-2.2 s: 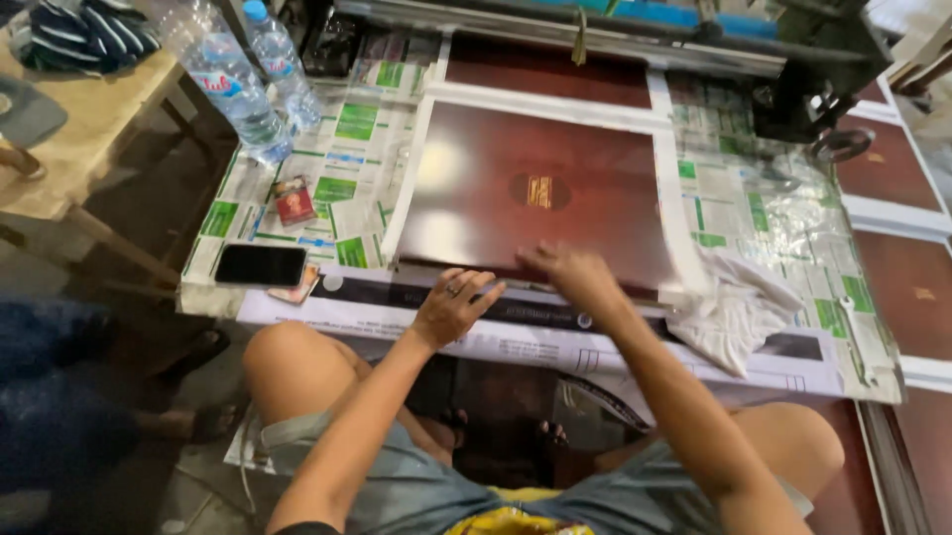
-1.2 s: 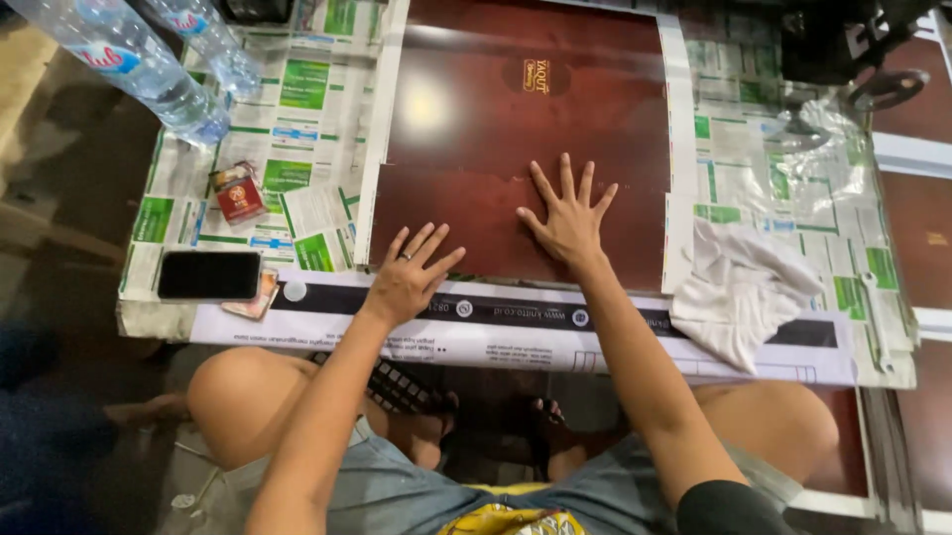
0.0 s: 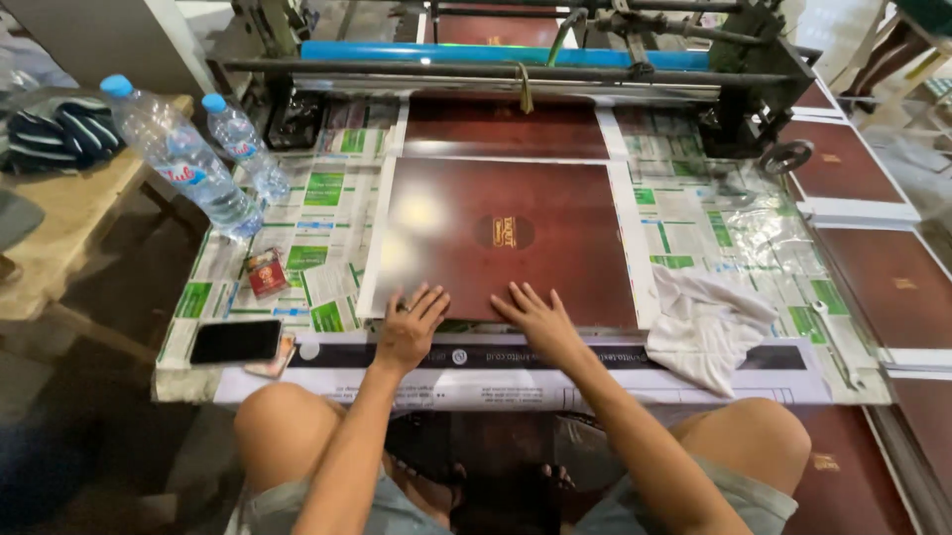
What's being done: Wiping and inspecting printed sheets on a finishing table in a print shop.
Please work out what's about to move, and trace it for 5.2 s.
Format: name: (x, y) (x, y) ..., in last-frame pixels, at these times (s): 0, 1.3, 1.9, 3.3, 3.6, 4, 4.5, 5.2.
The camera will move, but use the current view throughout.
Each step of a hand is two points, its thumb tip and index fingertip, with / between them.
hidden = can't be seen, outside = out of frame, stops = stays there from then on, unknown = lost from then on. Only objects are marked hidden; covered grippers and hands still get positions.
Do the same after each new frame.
maroon printed sheet with gold logo: (504, 230) (493, 179) (500, 140) (505, 121) hidden hidden hidden hidden
maroon printed sheet with gold logo: hidden (504, 289) (504, 289) (503, 233) (511, 208) (509, 205) (504, 151) (497, 121)
left hand: (442, 321)/(448, 298) (458, 342)/(446, 301) (457, 337)/(449, 301) (437, 316)/(437, 298) (448, 329)/(443, 303) stops
right hand: (532, 329)/(494, 296) (504, 276)/(517, 236) (509, 234)/(522, 196) (522, 318)/(491, 293) (536, 298)/(517, 267) (503, 323)/(514, 282) (501, 255)/(513, 214) (497, 217)/(510, 181)

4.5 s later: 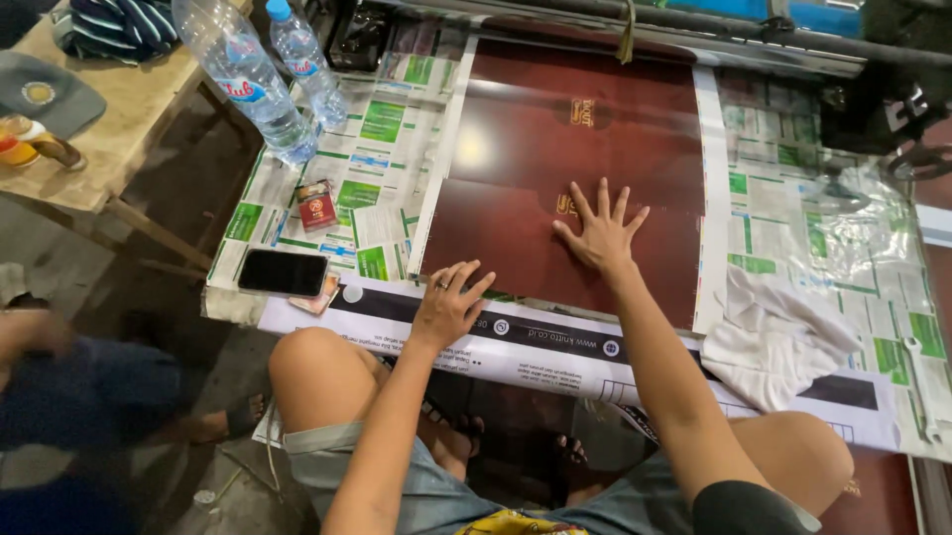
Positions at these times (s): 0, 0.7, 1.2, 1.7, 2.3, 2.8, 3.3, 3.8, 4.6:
maroon printed sheet with gold logo: (582, 113) (580, 75) (581, 78) (581, 78) hidden hidden hidden hidden hidden
maroon printed sheet with gold logo: (565, 226) (565, 226) (573, 217) (564, 226) (578, 176) (576, 103) (576, 76) (574, 58) hidden
maroon printed sheet with gold logo: hidden hidden hidden hidden (560, 209) (560, 209) (560, 209) (560, 209) (565, 176)
left hand: (484, 301)/(492, 274) (479, 301)/(491, 276) (473, 294)/(485, 276) (477, 289)/(478, 274) (484, 296)/(482, 267) (482, 289)/(485, 258) (485, 295)/(486, 265) (490, 273)/(487, 247) (485, 295)/(485, 262)
right hand: (553, 226)/(574, 183) (556, 183)/(577, 143) (538, 286)/(562, 236) (562, 308)/(565, 274) (554, 283)/(574, 242) (557, 213)/(578, 171) (561, 178)/(584, 136) (539, 307)/(546, 247) (544, 293)/(562, 252)

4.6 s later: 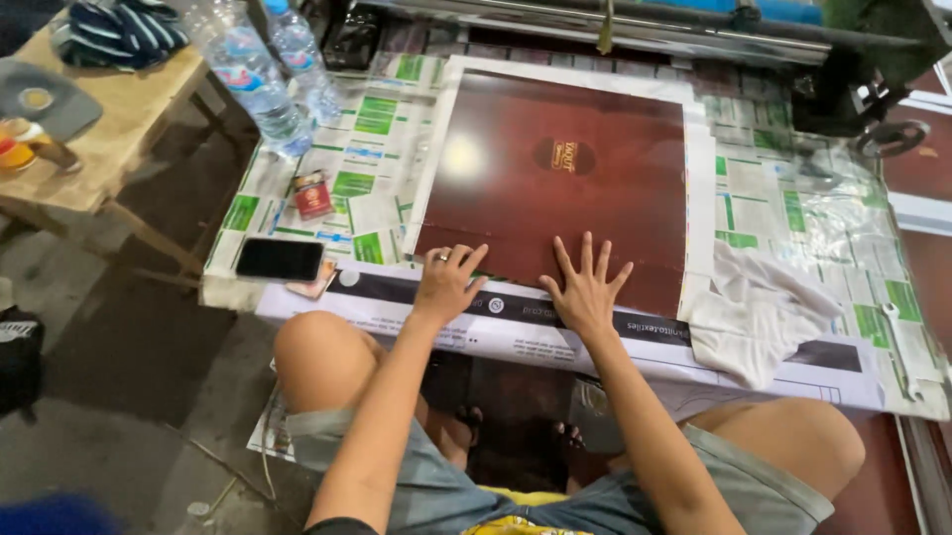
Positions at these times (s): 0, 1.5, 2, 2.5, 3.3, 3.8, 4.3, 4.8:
maroon printed sheet with gold logo: (564, 156) (583, 55) (583, 55) hidden hidden hidden hidden hidden
maroon printed sheet with gold logo: (547, 270) (562, 200) (563, 157) (576, 114) (579, 57) (591, 48) (591, 48) hidden
maroon printed sheet with gold logo: hidden hidden hidden (551, 246) (551, 246) (565, 184) (574, 154) (580, 120)
left hand: (484, 281)/(484, 249) (471, 281)/(483, 258) (485, 273)/(481, 245) (482, 270)/(484, 249) (479, 264)/(482, 243) (481, 260)/(483, 245) (499, 278)/(491, 242) (490, 266)/(492, 239)
right hand: (542, 279)/(559, 238) (573, 277)/(552, 247) (543, 269)/(561, 230) (554, 228)/(574, 186) (555, 165)/(575, 129) (545, 295)/(551, 241) (574, 267)/(573, 232) (554, 238)/(574, 196)

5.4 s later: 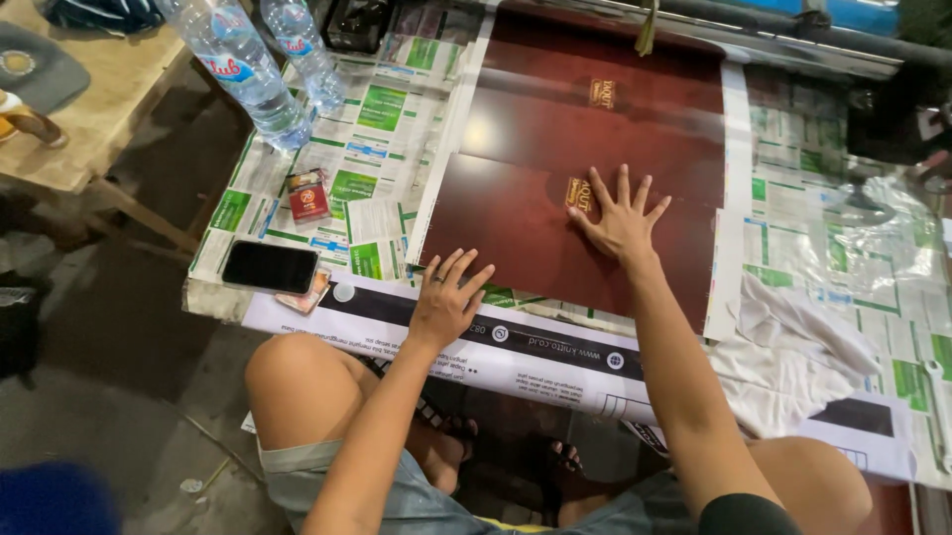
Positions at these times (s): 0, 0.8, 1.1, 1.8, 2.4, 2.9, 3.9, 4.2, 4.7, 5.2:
maroon printed sheet with gold logo: (601, 94) (613, 65) (613, 65) hidden hidden hidden hidden hidden hidden hidden
maroon printed sheet with gold logo: (579, 208) (579, 208) (581, 201) (596, 158) (599, 98) (599, 69) hidden hidden hidden hidden
maroon printed sheet with gold logo: hidden hidden hidden (574, 205) (574, 205) (574, 205) (583, 185) (584, 170) (603, 114) (604, 82)
left hand: (481, 292)/(490, 266) (473, 282)/(476, 259) (474, 287)/(474, 268) (477, 293)/(473, 261) (477, 295)/(475, 264) (477, 295)/(474, 261) (499, 322)/(492, 279) (498, 321)/(494, 278) (493, 307)/(500, 280) (485, 304)/(498, 278)
right hand: (569, 213)/(592, 169) (545, 284)/(577, 232) (582, 290)/(567, 258) (554, 280)/(582, 236) (564, 209)/(589, 168) (566, 179)/(594, 141) (569, 282)/(560, 253) (555, 293)/(579, 249) (571, 229)/(596, 186) (570, 187)/(596, 149)

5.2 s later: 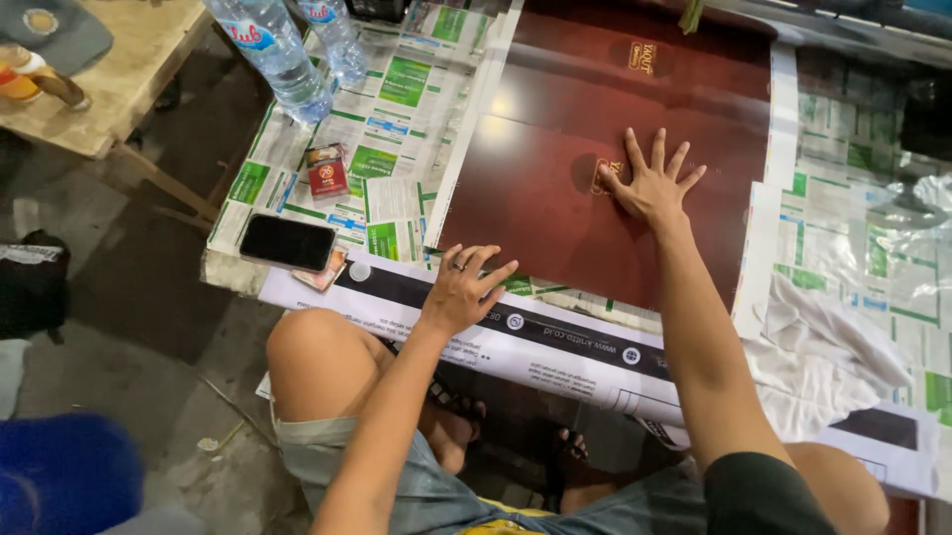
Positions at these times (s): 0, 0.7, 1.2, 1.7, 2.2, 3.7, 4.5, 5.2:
maroon printed sheet with gold logo: (607, 178) (616, 249) (594, 223) (601, 163) (646, 81) hidden hidden hidden
maroon printed sheet with gold logo: hidden hidden (576, 268) (576, 268) (576, 268) (621, 169) (635, 88) (643, 50)
left hand: (501, 290)/(515, 265) (502, 292)/(494, 272) (501, 295)/(497, 250) (502, 297)/(498, 256) (500, 298)/(497, 259) (510, 300)/(504, 255) stops
right hand: (596, 171)/(627, 131) (586, 284)/(591, 239) (593, 282)/(600, 249) (578, 266)/(608, 219) (592, 193)/(624, 152) (584, 288)/(601, 251) (591, 209)/(620, 164) (571, 247)/(605, 193)

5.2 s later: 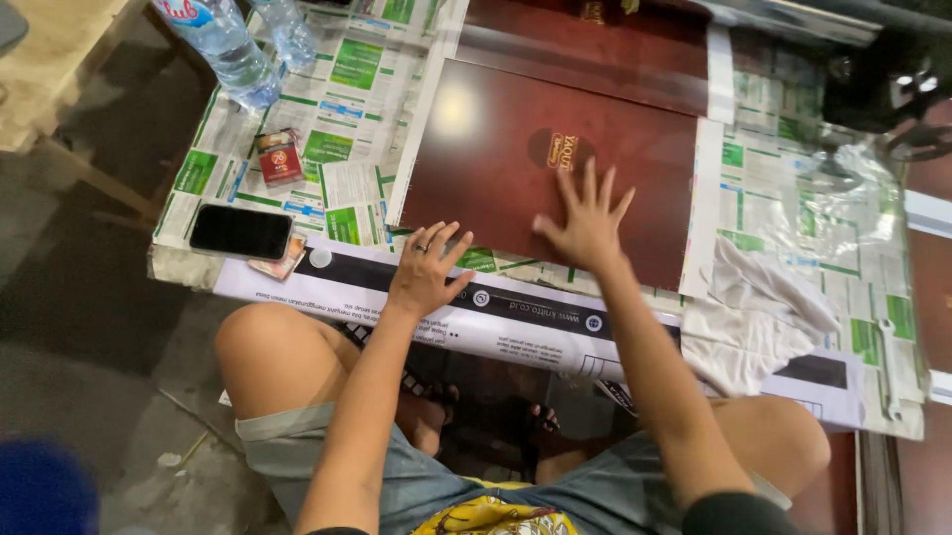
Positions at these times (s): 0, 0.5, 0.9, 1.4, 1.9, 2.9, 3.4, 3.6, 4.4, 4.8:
maroon printed sheet with gold logo: (562, 152) (562, 164) (568, 138) (578, 70) (584, 38) (587, 33) hidden hidden hidden hidden
maroon printed sheet with gold logo: hidden (533, 247) (533, 247) (533, 247) (533, 247) (574, 142) (577, 103) (575, 83) (582, 28) (586, 35)
right hand: (533, 221)/(562, 167) (571, 231)/(562, 208) (533, 264)/(557, 219) (544, 194)/(571, 149) (550, 156)/(576, 114) (578, 210)/(581, 189) (539, 235)/(566, 187) (544, 212)/(569, 165) (548, 151)/(576, 110) (542, 258)/(545, 210)

